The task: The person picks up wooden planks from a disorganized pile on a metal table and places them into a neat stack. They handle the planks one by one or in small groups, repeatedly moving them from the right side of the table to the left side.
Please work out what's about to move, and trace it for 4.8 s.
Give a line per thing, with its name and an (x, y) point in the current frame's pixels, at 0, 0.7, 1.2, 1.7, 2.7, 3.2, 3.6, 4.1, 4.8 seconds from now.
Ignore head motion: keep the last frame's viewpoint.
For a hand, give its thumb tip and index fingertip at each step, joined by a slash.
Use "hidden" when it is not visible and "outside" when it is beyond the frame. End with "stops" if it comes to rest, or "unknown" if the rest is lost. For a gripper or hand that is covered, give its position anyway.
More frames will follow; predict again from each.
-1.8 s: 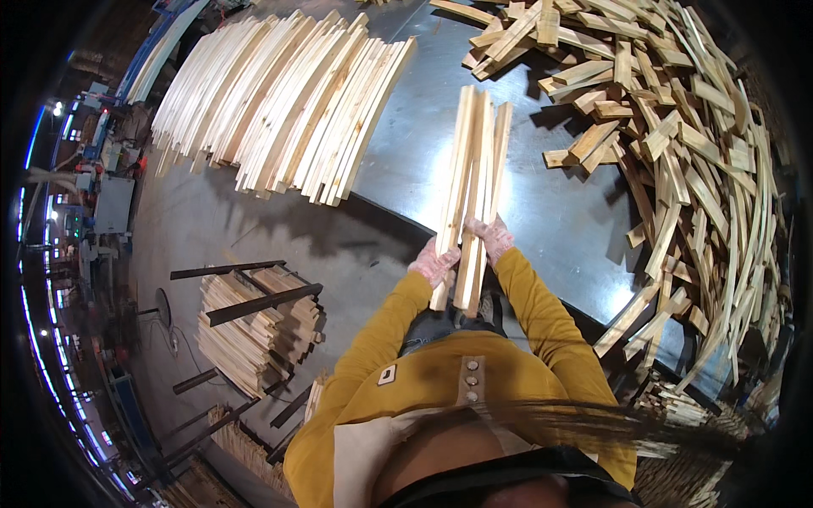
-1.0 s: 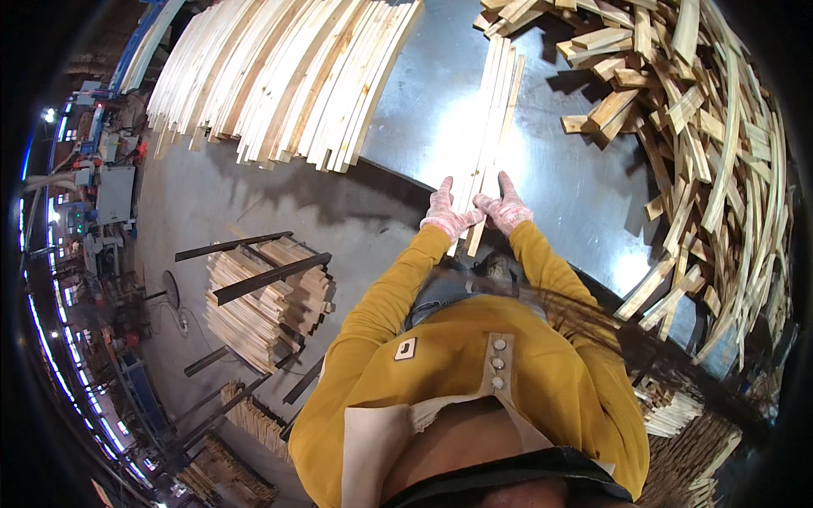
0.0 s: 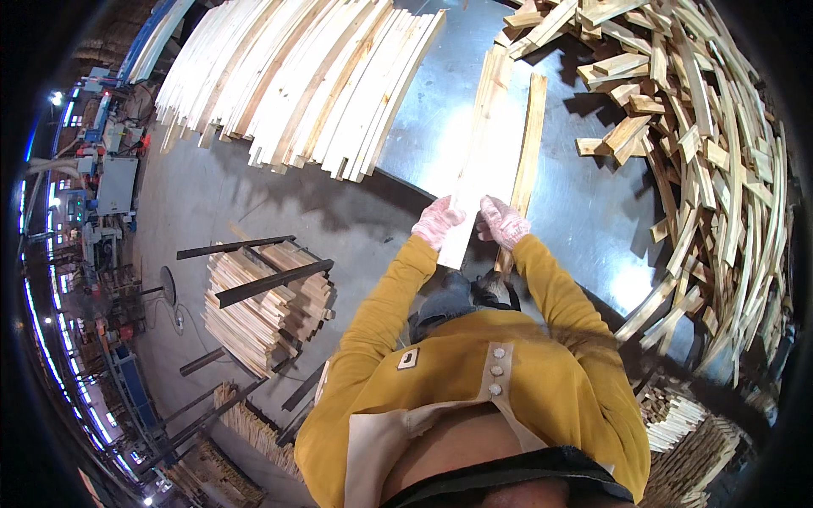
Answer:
bundle of pale wooden planks: (483, 152) (466, 120) (313, 54) (317, 55) hidden hidden hidden hidden hidden
curved yellowish wooden plank: (528, 159) (526, 163) (522, 146) (540, 71) hidden hidden hidden hidden hidden
small bunch of wooden planks: hidden hidden hidden hidden outside outside (507, 3) outside (497, 69)
left hand: (460, 209)/(463, 200) (477, 189)/(436, 155) (308, 114)/(281, 90) (382, 113)/(369, 93) outside (525, 15)/(544, 29) (512, 56)/(524, 57) (506, 51)/(522, 57) (498, 108)/(504, 110)
right hand: (479, 202)/(475, 200) (511, 227)/(532, 204) (497, 218)/(530, 191) (501, 176)/(516, 172) unknown

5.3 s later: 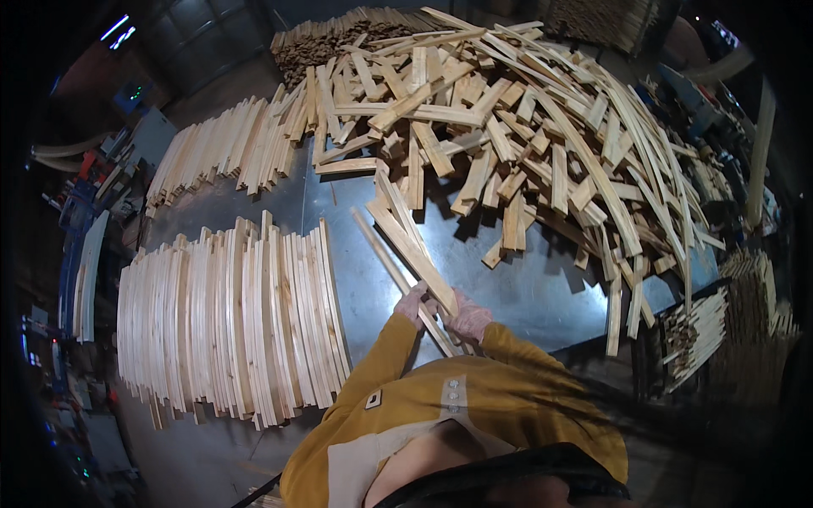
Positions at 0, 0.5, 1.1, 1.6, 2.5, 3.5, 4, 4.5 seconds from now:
small bunch of wooden planks: (409, 269) (386, 283) (404, 307) (413, 316) (393, 303) (352, 268) (251, 148) (259, 155)
bowed tan wooden plank: (406, 226) (432, 247) (433, 289) (464, 259) stops
left hand: (420, 284)/(429, 288) (417, 304)/(412, 291) (424, 315)/(432, 309) (396, 314)/(413, 314) (422, 340)/(431, 334) (386, 301)/(372, 296) (254, 181)/(258, 178) (273, 180)/(259, 187)
right hand: (439, 317)/(450, 288) (431, 321)/(441, 297) (468, 360)/(479, 335) (463, 339)/(448, 347) (450, 356)/(450, 329) (432, 355)/(435, 315) (405, 319)/(419, 290) (397, 292)/(411, 268)

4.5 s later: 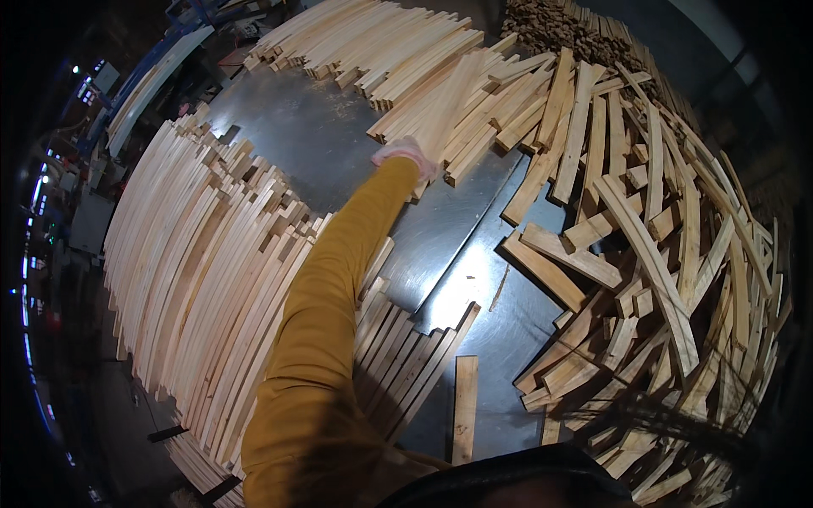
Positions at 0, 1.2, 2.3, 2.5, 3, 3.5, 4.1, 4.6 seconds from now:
knotty pale wooden plank: (465, 406) (487, 388) (587, 493) (551, 483) (520, 475) (459, 449) (451, 457) (436, 466)
pair of pale wooden planks: hidden hidden outside (670, 497) (723, 487) outside outside outside
left hand: (434, 171)/(405, 157) (434, 170)/(411, 139) outside outside outside (468, 499)/(474, 485) (464, 503)/(466, 488) (437, 491)/(437, 493)
right hand: (465, 447)/(498, 438) (470, 464)/(490, 451) outside outside/(679, 498) (669, 496)/(711, 485) outside outside/(473, 507) outside

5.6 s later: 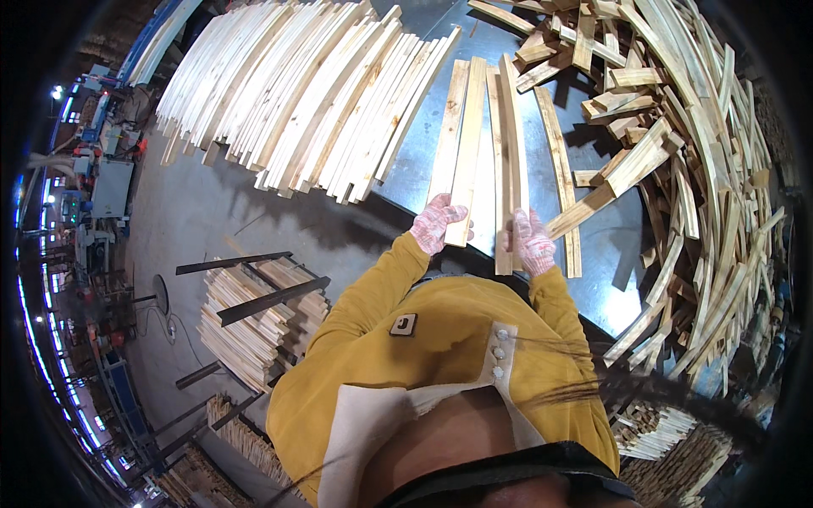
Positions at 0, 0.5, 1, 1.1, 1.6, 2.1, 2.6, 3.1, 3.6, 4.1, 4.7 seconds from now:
bowed tan wooden plank: (561, 175) (561, 175) (561, 175) (561, 175) (561, 175) (561, 175) (561, 175) (561, 175) (561, 175) (561, 175) (537, 181)
knotty pale wooden plank: (446, 146) (446, 147) (443, 180) (443, 180) (443, 180) (443, 180) (443, 180) (452, 119) (446, 151) (439, 154) (445, 156)
pair of pale wooden planks: (508, 159) (483, 155) (470, 145) (467, 147) (456, 36) outside outside hidden hidden hidden hidden
straight pale wooden plank: hidden hidden (493, 144) (493, 144) (493, 144) (508, 150) (503, 148) (481, 152) (449, 163) (437, 148) (446, 169)
golden wooden plank: (593, 201) (593, 201) (593, 201) (593, 201) (593, 201) (593, 201) (593, 201) (593, 201) (582, 211) (528, 163) hidden
left hand: (461, 205)/(463, 197) (469, 218)/(467, 207) (459, 218)/(479, 224) (456, 217)/(480, 222) (462, 138)/(469, 136) outside outside (443, 183)/(425, 164) (454, 197)/(433, 177) (433, 190)/(424, 178) (444, 205)/(417, 182)
right hand: (514, 213)/(516, 206) (477, 208)/(498, 187) (466, 199)/(474, 179) (471, 196)/(465, 181) (458, 126)/(451, 115) (479, 175)/(508, 159) (488, 177)/(508, 159) (482, 152)/(494, 143) (553, 201)/(586, 199) (493, 237)/(499, 225) (530, 231)/(536, 223)

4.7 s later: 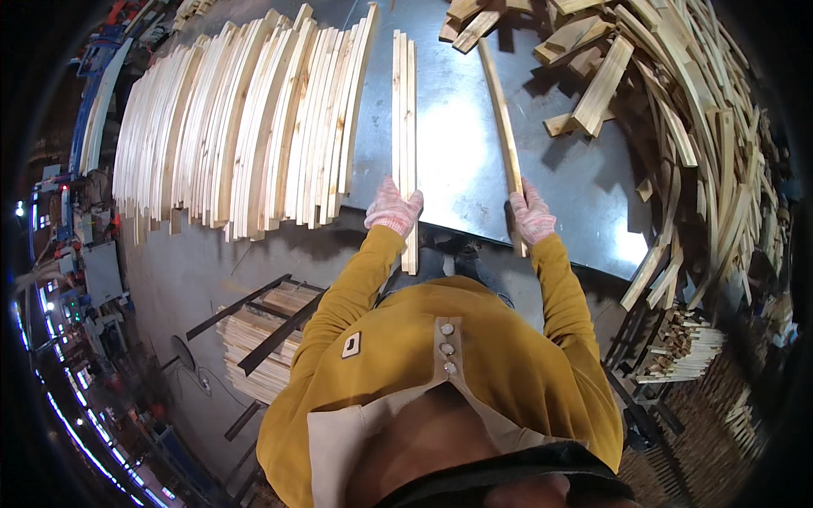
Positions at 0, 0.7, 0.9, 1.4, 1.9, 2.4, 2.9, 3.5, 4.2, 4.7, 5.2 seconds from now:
bowed tan wooden plank: (506, 142) (508, 135) (500, 155) outside hidden hidden hidden hidden hidden hidden hidden
knotty pale wooden plank: (400, 146) (395, 148) (391, 128) (388, 123) (395, 127) (397, 113) (400, 130) (301, 112) (223, 119) hidden hidden
straight pale wooden plank: (410, 150) (404, 144) (400, 125) (412, 121) (431, 133) (426, 112) (431, 125) (333, 109) hidden hidden hidden
golden wooden plank: hidden hidden hidden hidden hidden hidden hidden (433, 109) (432, 96) (407, 97) (213, 294)
left hand: (416, 195)/(382, 179) (411, 196)/(375, 177) (401, 196)/(367, 174) (407, 202)/(372, 179) (399, 164)/(407, 160) (420, 170)/(389, 157) (421, 163)/(410, 148) (313, 160)/(290, 150) (239, 161)/(209, 158) (406, 140)/(419, 125) (257, 321)/(246, 301)
right hand: (514, 195)/(518, 184) (514, 230)/(546, 200) (515, 262)/(532, 228) (454, 11)/outside (404, 153)/(416, 144) (427, 231)/(432, 210) (412, 203)/(424, 169) (451, 177)/(441, 188) (442, 174)/(442, 172) (456, 198)/(461, 159) (433, 219)/(430, 197)

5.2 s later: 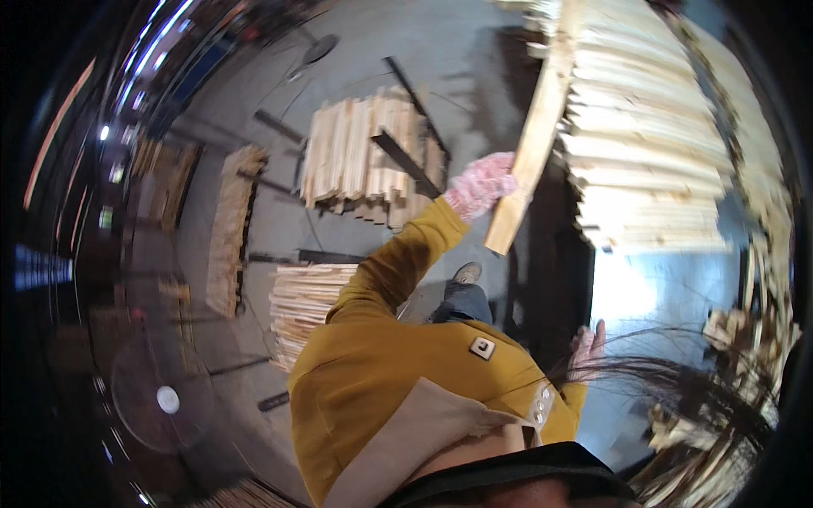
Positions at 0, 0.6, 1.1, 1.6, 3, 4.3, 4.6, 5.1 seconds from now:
golden wooden plank: (537, 127) (382, 137) hidden hidden hidden hidden hidden hidden
wide tan wooden plank: hidden hidden hidden hidden outside (608, 375) (610, 339) (603, 364)
knotty tan wooden plank: hidden hidden hidden hidden outside (581, 384) (581, 349) (577, 373)
long brownish wooden plank: hidden hidden hidden hidden hidden (654, 464) (649, 500) outside
left hand: (512, 181)/(518, 160) (378, 178)/(378, 179) (392, 171)/(396, 169) (551, 349)/(561, 336) (564, 506)/(582, 496) (587, 392)/(587, 381) (588, 364)/(590, 345) (581, 386)/(583, 365)
right hand: (588, 331)/(599, 321) (487, 287)/(495, 271) (487, 323)/(507, 325) outside outside (598, 463)/(615, 485) outside outside

